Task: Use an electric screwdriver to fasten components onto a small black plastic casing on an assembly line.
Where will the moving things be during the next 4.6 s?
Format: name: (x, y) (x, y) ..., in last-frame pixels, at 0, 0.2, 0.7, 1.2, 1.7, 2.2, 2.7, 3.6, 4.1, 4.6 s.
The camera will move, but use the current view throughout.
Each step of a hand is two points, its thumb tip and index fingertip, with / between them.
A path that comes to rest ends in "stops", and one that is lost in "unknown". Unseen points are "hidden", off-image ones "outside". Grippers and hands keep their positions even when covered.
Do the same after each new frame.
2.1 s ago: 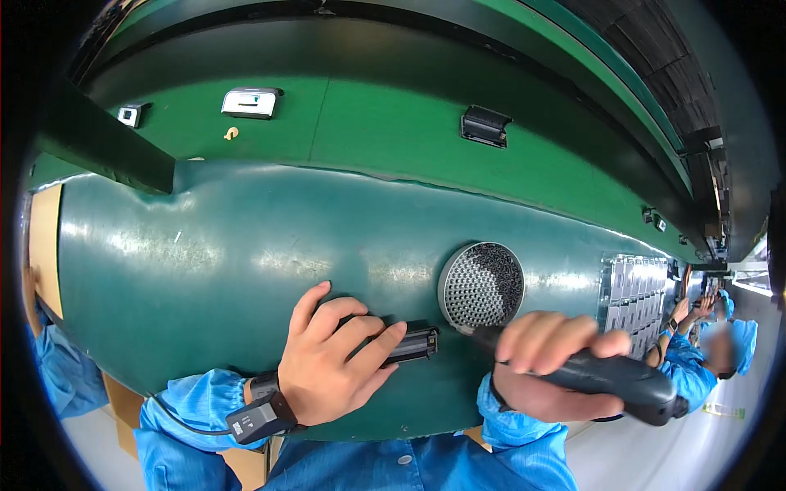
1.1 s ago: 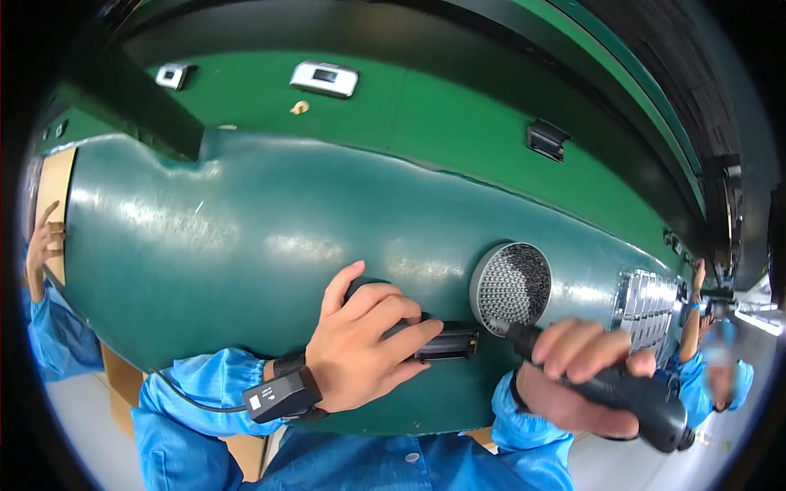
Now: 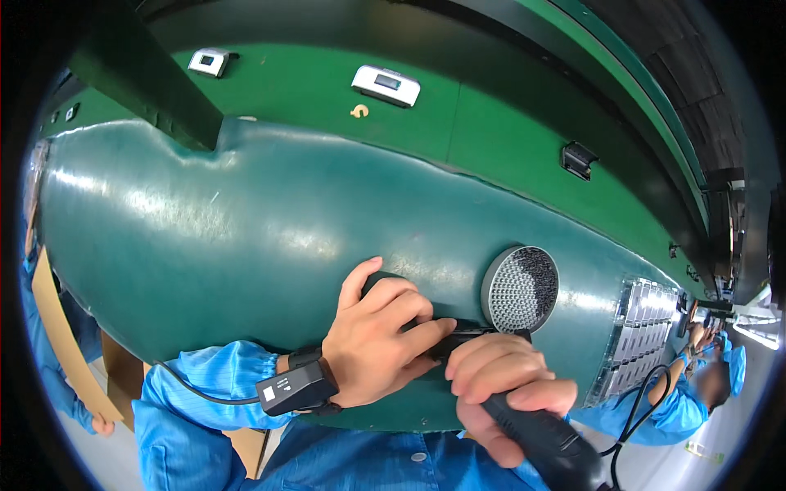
black electric screwdriver: (534, 430) (591, 415) (620, 321) (614, 335) (535, 426) (502, 438) (665, 439) (701, 382) (674, 367) (649, 340)
small black plastic casing: (454, 336) (467, 344) (466, 333) (456, 339) (439, 342) (437, 344) (475, 376) (522, 83) stops
small black plastic casing: (210, 61) (210, 61) (210, 61) (210, 61) (210, 61) (210, 61) (210, 61) (320, 33) (513, 323) (481, 346)
left hand: (426, 360)/(451, 329) (434, 366)/(460, 331) (439, 357)/(464, 322) (427, 361)/(450, 327) (412, 364)/(436, 330) (408, 366)/(433, 333) (443, 388)/(475, 350) (333, 11)/(300, 13) (518, 377)/(537, 357) (464, 374)/(490, 354)
right hand: (503, 472)/(526, 395) (578, 466)/(591, 388) (638, 372)/(638, 290) (629, 396)/(636, 308) (534, 485)/(549, 405) (487, 484)/(500, 407) (667, 476)/(677, 415) (713, 399)/(709, 353) (680, 403)/(685, 338) (664, 377)/(663, 313)

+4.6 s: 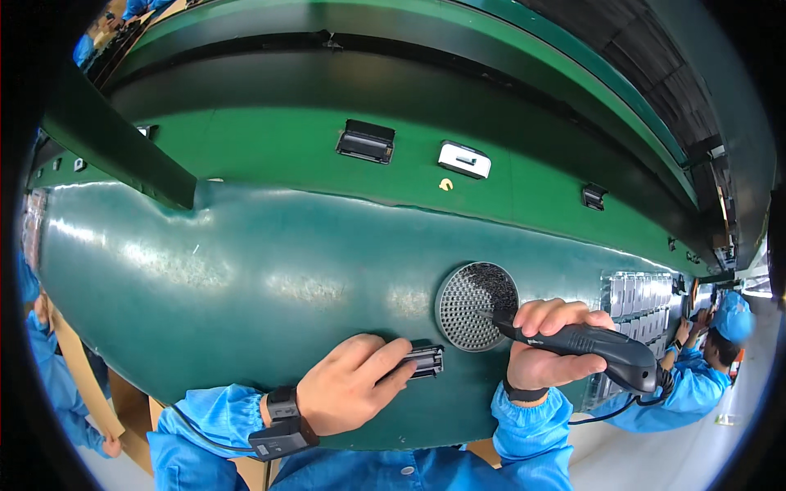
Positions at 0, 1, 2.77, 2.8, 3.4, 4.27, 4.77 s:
black electric screwdriver: (580, 342) (558, 381) (527, 416) (530, 418) (569, 339) (547, 408) (516, 387)
left hand: (394, 386)/(413, 367) (406, 384)/(417, 362) (402, 371)/(413, 352) (403, 372)/(414, 354) (398, 382)/(410, 336) (393, 373)/(406, 339) (391, 366)/(406, 334)
right hand: (603, 381)/(598, 311) (604, 412)/(588, 354) (500, 449)/(516, 394) (504, 448)/(520, 393) (587, 378)/(582, 305) (569, 456)/(579, 388) (517, 434)/(525, 365)

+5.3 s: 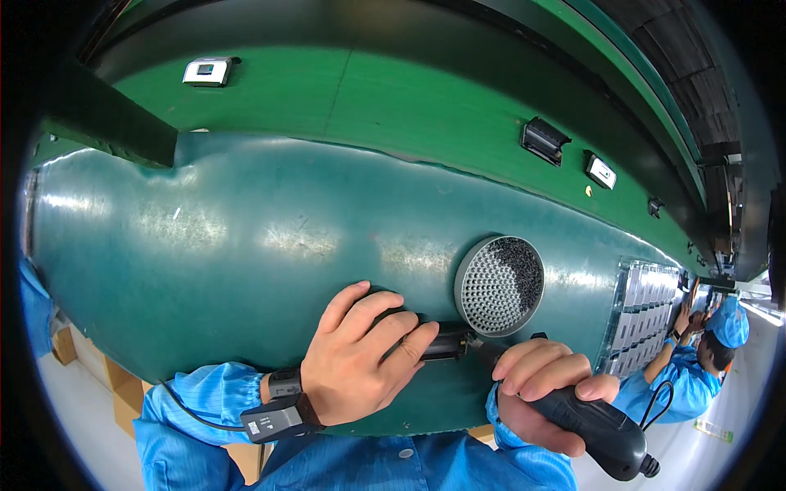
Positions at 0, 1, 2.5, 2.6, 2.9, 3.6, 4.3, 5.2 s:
black electric screwdriver: (575, 412) (603, 420) (619, 330) (625, 334) (576, 372) (579, 395) (548, 426) (462, 450)
right hand: (569, 465)/(591, 388) (597, 467)/(614, 388) (654, 382)/(645, 290) (663, 385)/(653, 296) (636, 404)/(616, 332) (633, 431)/(615, 360) (598, 476)/(589, 399) outside/(480, 420)

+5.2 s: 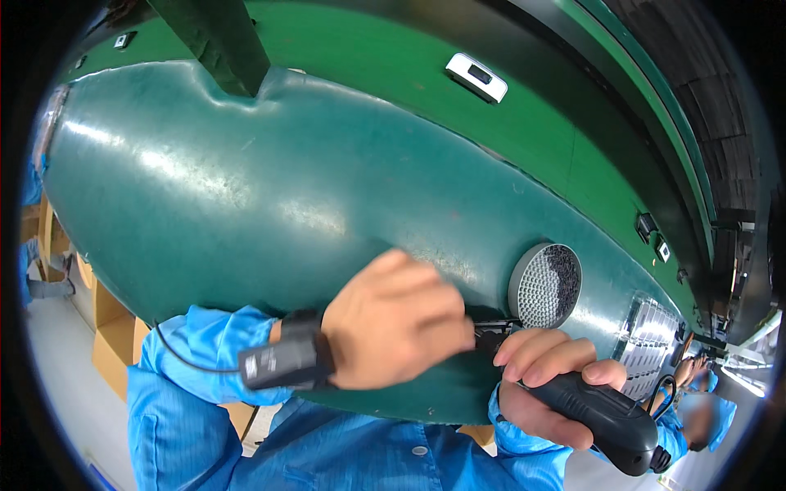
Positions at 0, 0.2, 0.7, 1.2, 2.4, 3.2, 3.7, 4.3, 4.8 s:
black electric screwdriver: (580, 403) (578, 398) (579, 415) (621, 396) (601, 393) (574, 416) (599, 390) (584, 408) (554, 433)
small black plastic casing: (489, 331) (486, 330) (489, 325) (483, 330) (484, 330) (474, 324) (484, 327) (477, 332) (469, 338)
left hand: (451, 339)/(457, 330) (425, 380)/(421, 374) (425, 376)/(418, 365) (458, 364)/(457, 349) (460, 357)/(489, 303) (449, 344)/(484, 314) (457, 357)/(461, 352) (447, 367)/(446, 362) (441, 362)/(465, 325)
right hand: (579, 459)/(601, 370) (575, 461)/(595, 363) (532, 461)/(577, 374) (647, 433)/(641, 368) (615, 443)/(616, 365) (576, 470)/(594, 385) (636, 431)/(630, 359) (610, 455)/(608, 384) outside/(591, 418)

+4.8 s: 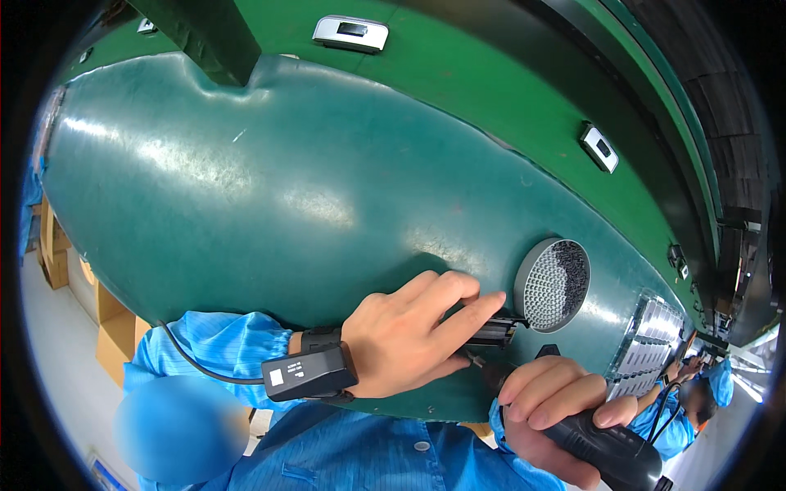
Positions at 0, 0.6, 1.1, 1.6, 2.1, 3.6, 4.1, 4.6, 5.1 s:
black electric screwdriver: (583, 436) (561, 427) (591, 474) (713, 326) (705, 315) (708, 327) (713, 363) (714, 367) (722, 335)
small black plastic casing: (486, 331) (478, 324) (512, 334) (599, 365) (593, 362) (511, 195) (415, 1) (484, 25) (484, 25)
small black plastic casing: (350, 33) (350, 33) (350, 33) (350, 33) (350, 33) (350, 33) (350, 33) (578, 117) (583, 86)
left hand: (458, 357)/(486, 317) (443, 341)/(474, 307) (471, 355)/(514, 321) (564, 396)/(615, 318) (570, 393)/(624, 321) (594, 213)/(618, 141) (583, 64)/(545, 7) (650, 153)/(647, 75) (686, 141)/(703, 100)
right hand: outside/(625, 418) (541, 488)/(583, 386) outside/(577, 428) (735, 335)/(729, 309) (729, 315)/(721, 295) (730, 325)/(721, 311) (737, 357)/(727, 346) (736, 363)/(726, 351) (740, 328)/(730, 316)

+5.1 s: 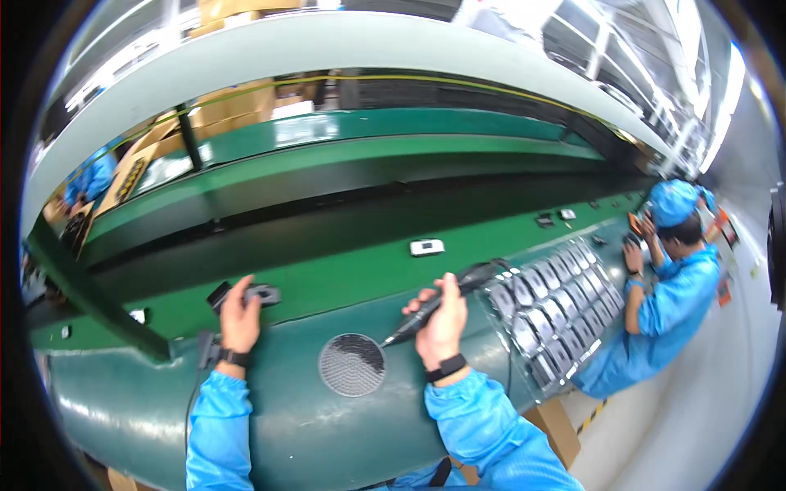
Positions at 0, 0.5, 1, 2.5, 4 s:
black electric screwdriver: (436, 302) (454, 290) (365, 362) (350, 375) (301, 398)
small black plastic casing: (262, 296) (318, 406) (366, 429) (380, 432) (385, 422)
left hand: (256, 301)/(250, 277) (336, 421)/(348, 407) (301, 417)/(307, 403) (302, 415)/(297, 390) (294, 408)/(294, 388)
right hand: (451, 276)/(438, 283) (467, 268)/(454, 273) (385, 376)/(367, 344) (365, 389)/(352, 352) (296, 424)/(296, 390)

